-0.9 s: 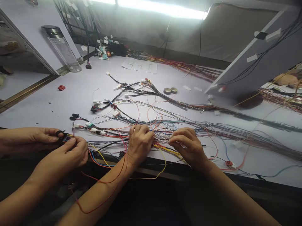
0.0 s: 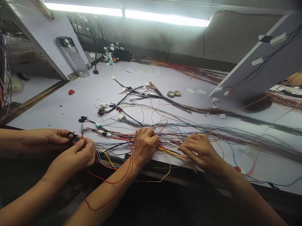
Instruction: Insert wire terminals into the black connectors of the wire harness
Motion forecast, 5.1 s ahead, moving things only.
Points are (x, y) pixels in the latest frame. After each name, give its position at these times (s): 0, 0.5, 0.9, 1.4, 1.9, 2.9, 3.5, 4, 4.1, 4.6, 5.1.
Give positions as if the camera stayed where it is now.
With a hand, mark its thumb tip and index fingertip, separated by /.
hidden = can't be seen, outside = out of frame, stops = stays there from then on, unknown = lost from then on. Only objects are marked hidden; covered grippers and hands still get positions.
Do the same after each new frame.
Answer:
multicolored wire harness bundle: (159, 141) (160, 141) (160, 141) (156, 141) (154, 139) (153, 138) (154, 139) (157, 140) stops
thin white wire: hidden hidden hidden hidden hidden hidden (177, 165) (185, 172) (179, 172) (178, 164) (227, 177)
left hand: (160, 139)/(159, 140) (158, 138)/(158, 140) (158, 137)/(157, 139) (153, 154)/(157, 151) (149, 155)/(154, 146) (147, 148)/(147, 135) (148, 148)/(149, 135) stops
right hand: (182, 149)/(180, 153) (172, 146)/(175, 150) (178, 148)/(179, 147) (160, 143)/(161, 143) (159, 137)/(159, 139) (159, 134)/(161, 136) (184, 146)/(184, 149) (180, 157)/(182, 154) (168, 151)/(175, 152) (185, 156)/(185, 160) (250, 176)/(251, 185)

